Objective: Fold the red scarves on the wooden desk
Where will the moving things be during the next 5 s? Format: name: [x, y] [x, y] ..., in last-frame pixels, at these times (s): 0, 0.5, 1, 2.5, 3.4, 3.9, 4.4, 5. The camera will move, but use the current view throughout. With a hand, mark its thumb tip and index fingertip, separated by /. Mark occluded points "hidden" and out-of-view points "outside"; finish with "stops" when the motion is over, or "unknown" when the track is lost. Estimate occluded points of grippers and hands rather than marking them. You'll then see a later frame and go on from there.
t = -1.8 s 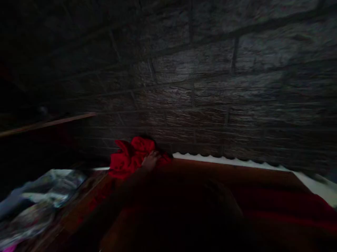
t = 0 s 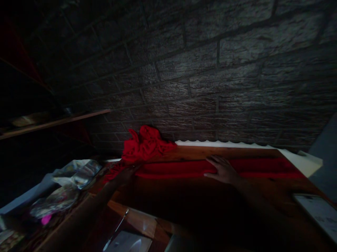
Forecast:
long red fringed scarf: [192, 169] [193, 166] [194, 167] [186, 168] [192, 160] [192, 164] [195, 163] [196, 163]
left hand: [133, 174]/[145, 162] [131, 175]/[136, 163] [123, 170]/[126, 167] [181, 173]/[182, 165] [177, 147]/[179, 147] [181, 149]/[185, 152] [182, 151]/[180, 150] [179, 153]/[181, 146]
right hand: [206, 174]/[207, 158] [206, 172]/[206, 158] [205, 172]/[205, 160] [185, 203]/[184, 197] [254, 206]/[255, 208] [238, 194]/[237, 196] [244, 191]/[243, 195] [235, 168]/[232, 160]

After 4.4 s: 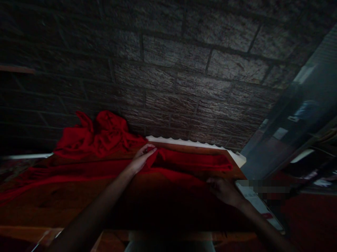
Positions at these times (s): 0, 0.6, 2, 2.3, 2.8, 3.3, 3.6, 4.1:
long red fringed scarf: [168, 163] [169, 163] [179, 166] [176, 166] [177, 161] [162, 164] [178, 151] [190, 129]
left hand: [157, 151]/[154, 149] [153, 152]/[155, 145] [173, 154]/[170, 142] [165, 155]/[165, 150] [159, 158]/[162, 153] [144, 162]/[149, 155] [135, 165]/[140, 156] [137, 129]/[136, 128]
right hand: [208, 187]/[206, 190] [202, 167]/[200, 160] [233, 200]/[230, 192] [230, 195]/[216, 186] [218, 180]/[211, 166] [225, 160]/[221, 155] [233, 141]/[233, 139] [253, 115]/[253, 112]

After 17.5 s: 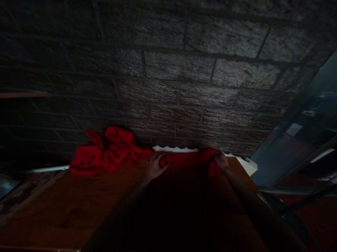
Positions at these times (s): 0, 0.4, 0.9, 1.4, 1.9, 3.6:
long red fringed scarf: [189, 160] [188, 161] [192, 166] [196, 168] [196, 166] [192, 170]
left hand: [167, 164]/[165, 155] [159, 156]/[162, 154] [174, 175]/[177, 162] [187, 204]/[186, 200] [192, 207]/[190, 193] [193, 207]/[192, 195]

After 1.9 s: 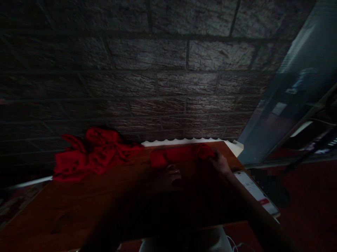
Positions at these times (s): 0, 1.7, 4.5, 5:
long red fringed scarf: [184, 155] [181, 159] [179, 167] [175, 171]
left hand: [182, 193]/[181, 181] [183, 192]/[182, 182] [183, 192]/[180, 188] [159, 201]/[160, 191]
right hand: [210, 157]/[209, 149] [199, 161]/[198, 158] unknown

